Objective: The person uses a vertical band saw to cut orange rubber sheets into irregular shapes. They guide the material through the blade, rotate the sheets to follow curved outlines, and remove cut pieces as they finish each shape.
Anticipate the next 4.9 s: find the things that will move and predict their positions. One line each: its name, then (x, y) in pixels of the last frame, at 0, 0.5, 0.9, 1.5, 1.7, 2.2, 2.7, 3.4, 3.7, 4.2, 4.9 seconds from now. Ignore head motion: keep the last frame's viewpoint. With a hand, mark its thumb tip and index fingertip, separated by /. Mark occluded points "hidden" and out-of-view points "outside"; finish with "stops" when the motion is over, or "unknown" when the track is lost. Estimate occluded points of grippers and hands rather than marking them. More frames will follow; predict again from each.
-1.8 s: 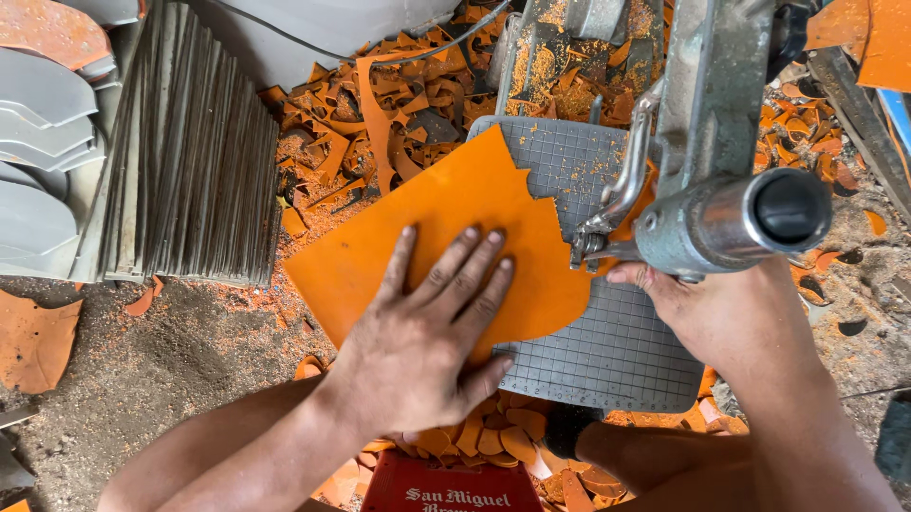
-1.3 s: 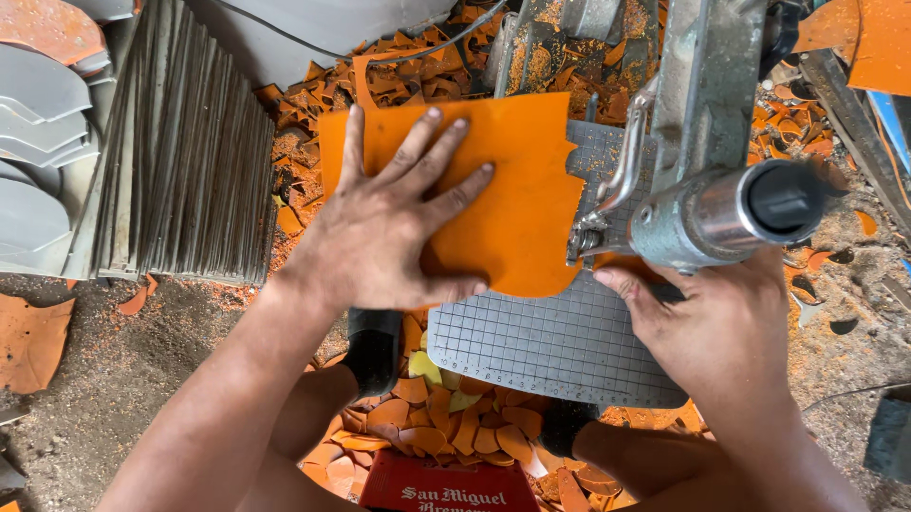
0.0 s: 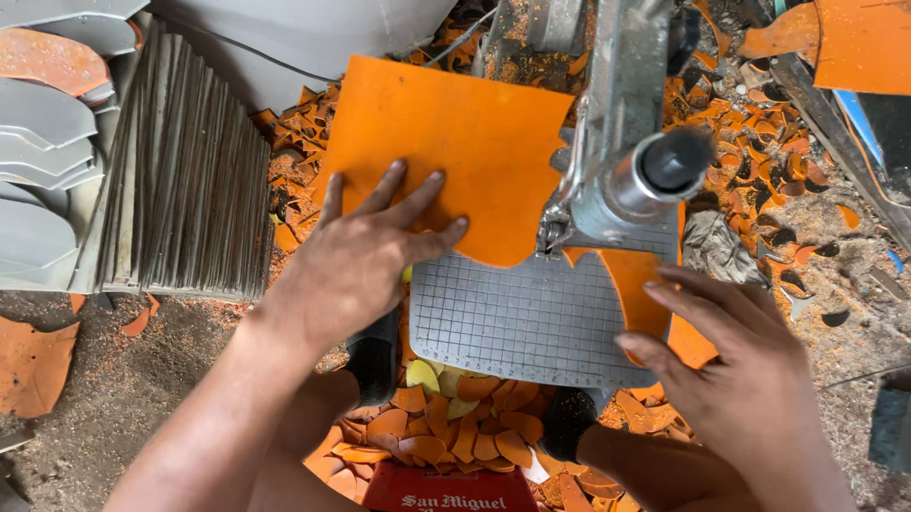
large orange rubber sheet: (444, 159) (415, 269) (412, 271) (391, 287) (388, 288) (390, 293) (402, 303) (397, 292) (398, 286) (397, 275) (401, 262)
small orange rubber cut piece: (635, 289) (596, 294) (573, 281) (570, 275) (564, 276) (567, 272) (571, 270) (566, 267) (569, 264) (567, 253) (581, 236)
left hand: (384, 250)/(459, 227) (443, 371)/(436, 345) (478, 398)/(480, 317) (468, 412)/(488, 334) (471, 414)/(482, 336) (485, 412)/(489, 335) (505, 420)/(506, 341) (498, 403)/(501, 327) (499, 396)/(502, 320) (504, 386)/(502, 310) (503, 367)/(509, 294)
right hand: (619, 356)/(640, 296) (619, 346)/(606, 321) (588, 327)/(581, 303) (582, 314)/(590, 293) (580, 312)/(582, 290) (586, 307)/(580, 294) (599, 298)/(588, 285) (577, 289)/(587, 275) (579, 282)/(588, 268) (580, 272)/(589, 260) (580, 257)/(586, 246)

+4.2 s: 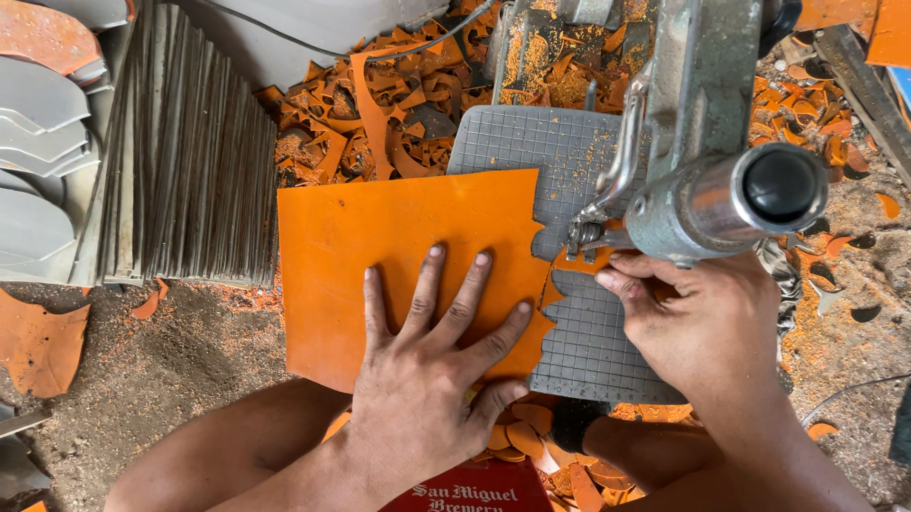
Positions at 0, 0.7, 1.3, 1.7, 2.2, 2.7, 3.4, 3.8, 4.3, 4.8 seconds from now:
large orange rubber sheet: (413, 276) (417, 261) (404, 243) (427, 343) (441, 244) (457, 183) (412, 236) (382, 237) (357, 247) (459, 204)
small orange rubber cut piece: (598, 253) (615, 235) (634, 255) hidden hidden hidden hidden hidden hidden hidden
thin pointed orange rubber offcut: hidden hidden (563, 228) (563, 228) (563, 228) (563, 228) (563, 228) (563, 228) (526, 144) (578, 120)
left hand: (527, 397)/(526, 316) (526, 375)/(533, 298) (512, 357)/(490, 248) (516, 470)/(511, 369) (418, 430)/(461, 339) (457, 237)/(335, 141) (385, 266)/(288, 168) (358, 254)/(273, 170) (333, 266)/(249, 176) (420, 222)/(359, 166)
right hand: (611, 274)/(622, 262) (612, 258)/(620, 247) (647, 290)/(662, 275) (630, 368)/(628, 332) (585, 338)/(593, 313) (569, 321)/(580, 296) (551, 332)/(567, 284) (534, 306)/(556, 276) (486, 301)/(516, 226) (589, 330)/(594, 303)

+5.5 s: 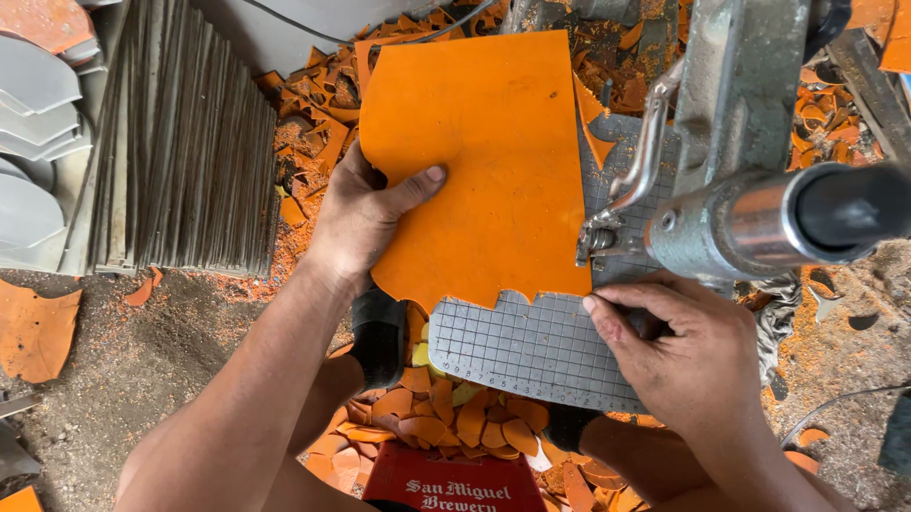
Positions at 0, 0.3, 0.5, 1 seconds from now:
large orange rubber sheet: (477, 168) (479, 161) (477, 158) (485, 149)
left hand: (438, 170)/(420, 136) (437, 162)/(418, 125) (431, 153)/(417, 116) (430, 136)/(422, 95)

